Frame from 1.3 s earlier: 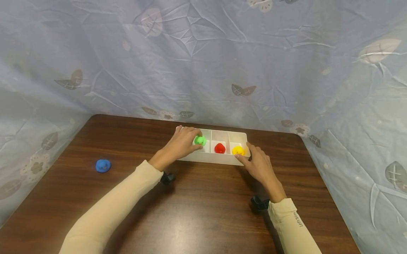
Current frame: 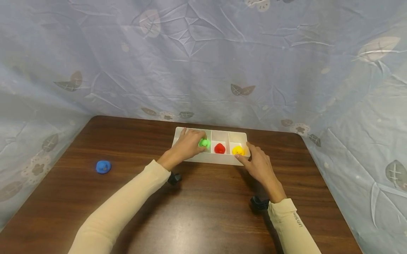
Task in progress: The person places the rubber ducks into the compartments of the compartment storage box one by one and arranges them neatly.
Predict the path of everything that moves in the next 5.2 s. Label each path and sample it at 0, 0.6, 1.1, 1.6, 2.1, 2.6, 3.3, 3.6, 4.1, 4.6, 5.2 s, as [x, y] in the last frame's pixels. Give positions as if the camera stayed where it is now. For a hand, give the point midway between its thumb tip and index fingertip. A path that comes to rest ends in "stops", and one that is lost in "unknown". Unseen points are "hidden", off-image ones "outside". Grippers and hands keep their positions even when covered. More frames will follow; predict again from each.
left hand: [205, 146] [206, 146] [207, 143] [203, 145] [206, 149] [205, 146] [196, 139] [188, 137] [170, 136] [147, 138] [129, 141]

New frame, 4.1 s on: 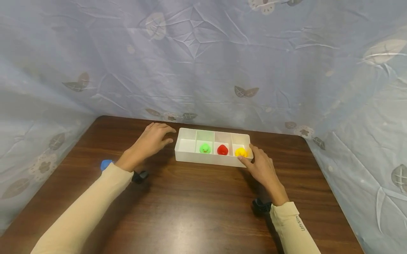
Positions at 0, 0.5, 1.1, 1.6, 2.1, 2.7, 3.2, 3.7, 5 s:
blue rubber duck: [106, 165] [106, 165] [106, 165] [106, 165] [106, 165] [107, 165] [107, 165] [106, 164] [141, 143]
left hand: [174, 137] [151, 138] [133, 141] [126, 148] [117, 157] [112, 162] [109, 162] [109, 162] [141, 142]

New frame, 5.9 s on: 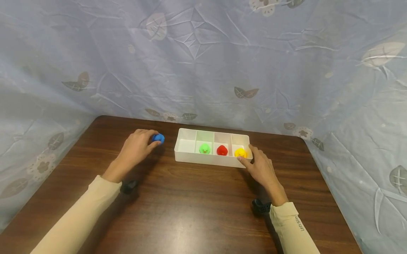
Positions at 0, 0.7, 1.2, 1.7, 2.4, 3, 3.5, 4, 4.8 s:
blue rubber duck: [158, 139] [173, 138] [183, 139] [187, 140] [189, 141] [189, 142] [188, 148] stops
left hand: [159, 138] [174, 138] [184, 139] [189, 140] [191, 141] [192, 141] [190, 140] [188, 143] [188, 144]

